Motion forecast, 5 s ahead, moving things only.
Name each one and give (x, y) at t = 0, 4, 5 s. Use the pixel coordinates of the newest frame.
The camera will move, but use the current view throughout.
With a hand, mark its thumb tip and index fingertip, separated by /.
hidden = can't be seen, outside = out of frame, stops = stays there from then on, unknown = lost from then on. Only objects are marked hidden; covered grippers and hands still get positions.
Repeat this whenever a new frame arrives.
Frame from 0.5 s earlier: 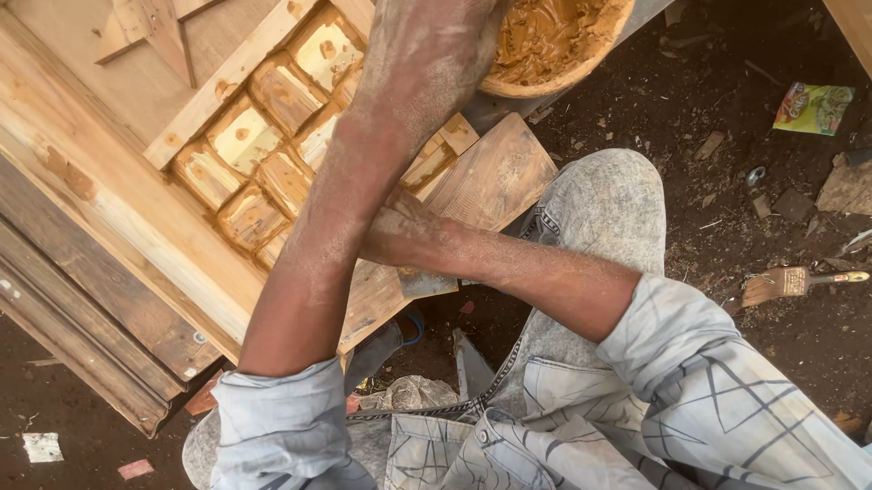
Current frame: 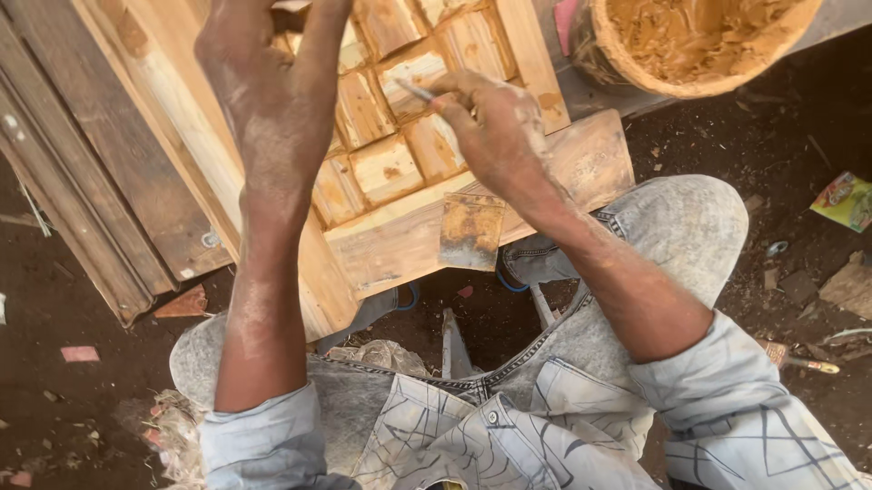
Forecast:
small metal chisel-like tool: (420, 93) (331, 110) (402, 143)
right hand: (440, 110)/(433, 101) (348, 111)/(367, 123) (416, 145)/(421, 140)

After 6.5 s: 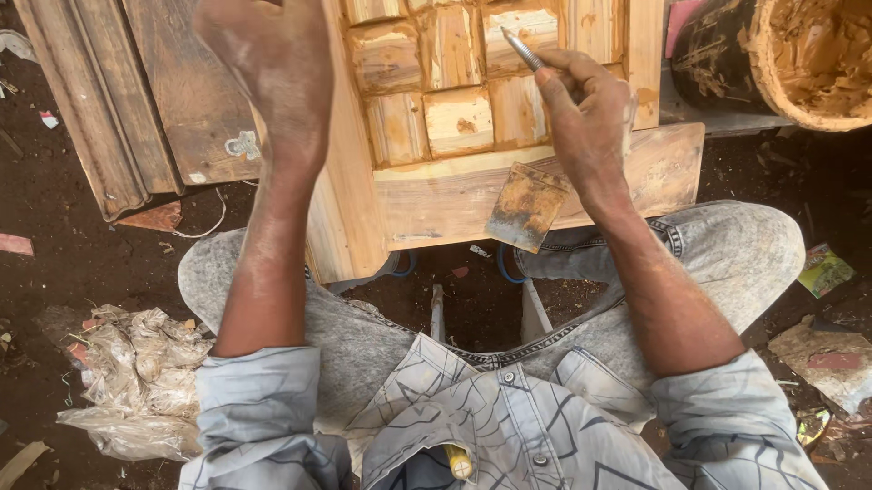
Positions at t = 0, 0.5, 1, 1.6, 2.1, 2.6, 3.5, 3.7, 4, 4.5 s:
small metal chisel-like tool: (527, 54) (543, 85) (497, 97) (497, 82) (525, 99) (542, 70) (580, 7) hidden hidden hidden
left hand: outside (312, 18)/(316, 12) (456, 62)/(464, 60) (487, 61)/(481, 50) (547, 23)/(548, 12) outside outside outside outside/(366, 9) outside/(381, 17)
right hand: (541, 77)/(541, 60) (555, 95)/(563, 81) (503, 113)/(509, 107) (509, 97)/(510, 91) (523, 114)/(525, 98) (531, 100)/(528, 103) (590, 14)/(594, 10) outside (555, 13)/(551, 10) outside

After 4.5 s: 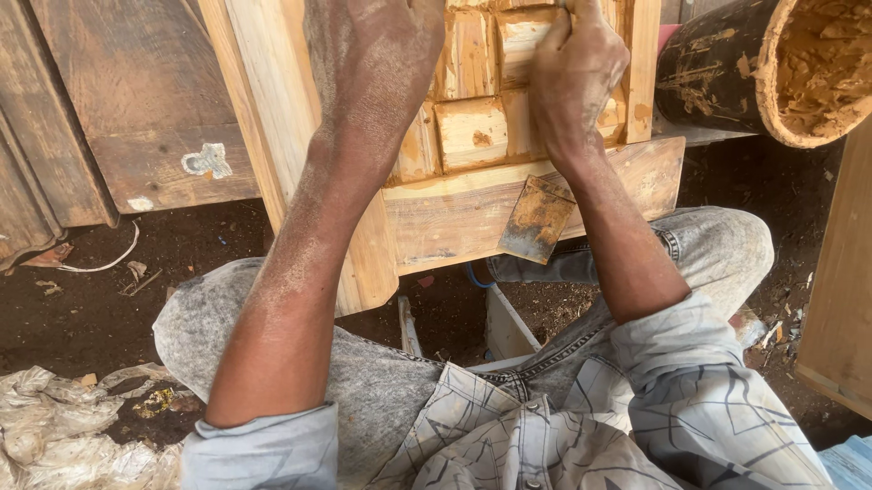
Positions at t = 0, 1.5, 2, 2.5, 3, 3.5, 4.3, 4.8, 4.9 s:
small metal chisel-like tool: hidden outside (579, 89) (542, 97) (534, 90) (536, 109) (530, 147) (546, 89) (549, 80)
left hand: outside/(413, 21) outside (558, 45)/(553, 29) (717, 34)/(716, 21) (851, 56)/(838, 37) (859, 89)/(858, 78) (764, 87)/(796, 70) (648, 131)/(664, 106) (553, 126)/(560, 97)
right hand: (568, 10)/(562, 16) outside (610, 98)/(587, 85) (555, 103)/(545, 96) (546, 138)/(538, 123) (544, 112)/(542, 100) (547, 168)/(540, 149) (528, 109)/(529, 106) (580, 90)/(578, 70)

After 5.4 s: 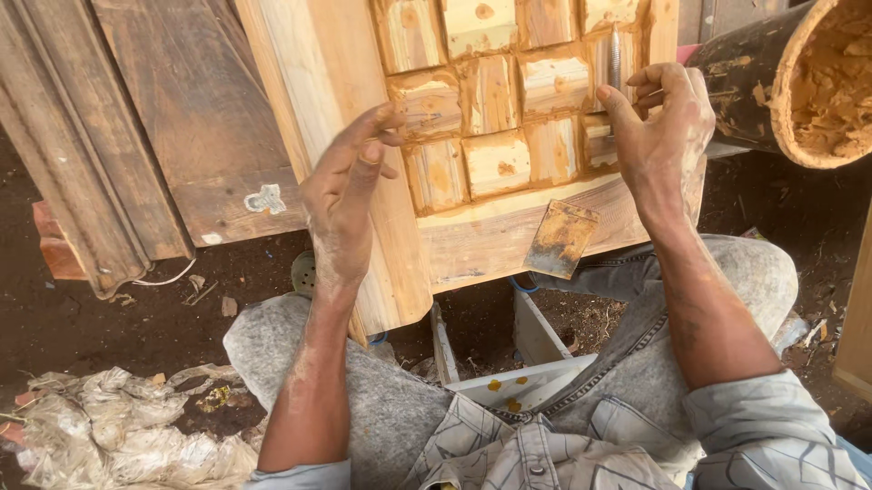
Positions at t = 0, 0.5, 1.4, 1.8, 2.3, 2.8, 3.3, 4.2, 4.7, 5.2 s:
small metal chisel-like tool: (614, 68) (625, 86) (625, 86) hidden hidden hidden hidden hidden hidden hidden
left hand: (362, 154)/(383, 118) outside/(139, 478) unknown
right hand: (611, 102)/(633, 96) (449, 430)/(451, 398) unknown

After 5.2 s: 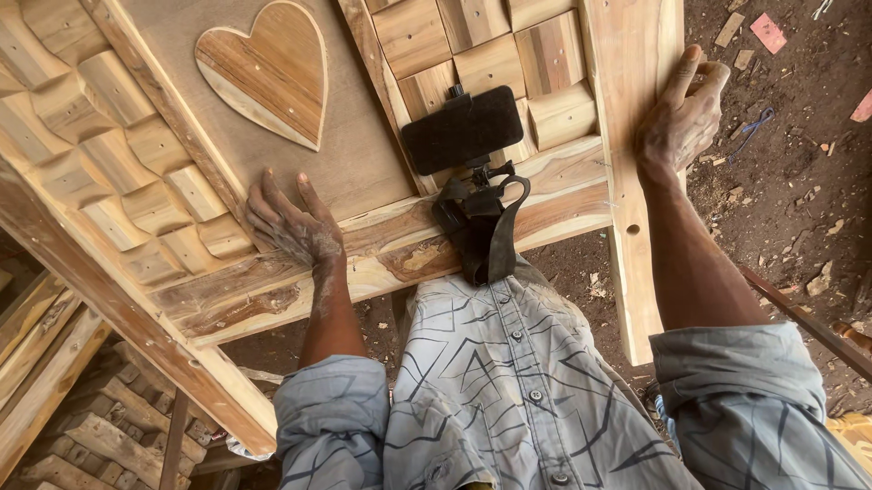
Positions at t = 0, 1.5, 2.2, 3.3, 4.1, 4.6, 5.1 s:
right hand: (700, 57)/(694, 72) (698, 56)/(688, 76) (700, 54)/(686, 70) (706, 48)/(706, 55) (706, 44)/(703, 53) (706, 47)/(706, 56) (704, 53)/(688, 69)

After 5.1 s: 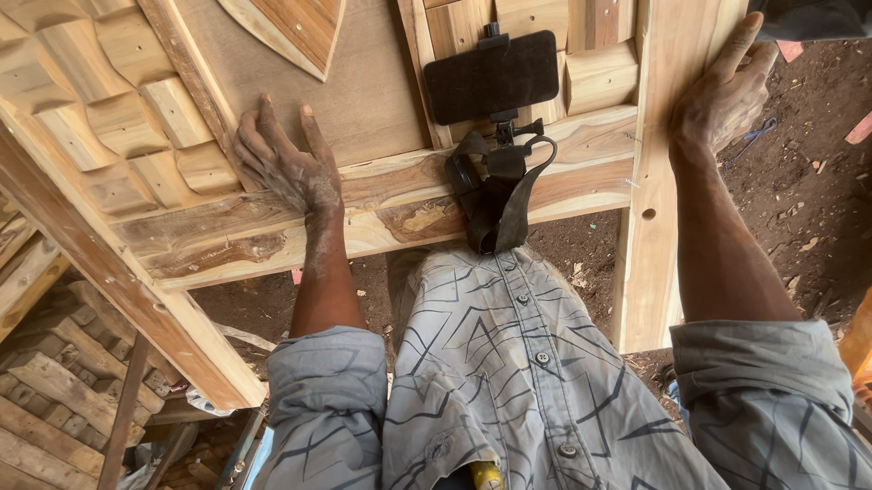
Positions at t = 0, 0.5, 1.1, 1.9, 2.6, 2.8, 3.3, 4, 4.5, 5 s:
right hand: (758, 32)/(731, 51) (754, 33)/(740, 45) (748, 34)/(730, 51) (749, 29)/(742, 42) (747, 31)/(750, 37) (745, 31)/(750, 37) (746, 27)/(746, 39) (746, 28)/(745, 42) (746, 27)/(749, 40) (749, 18)/(752, 37)

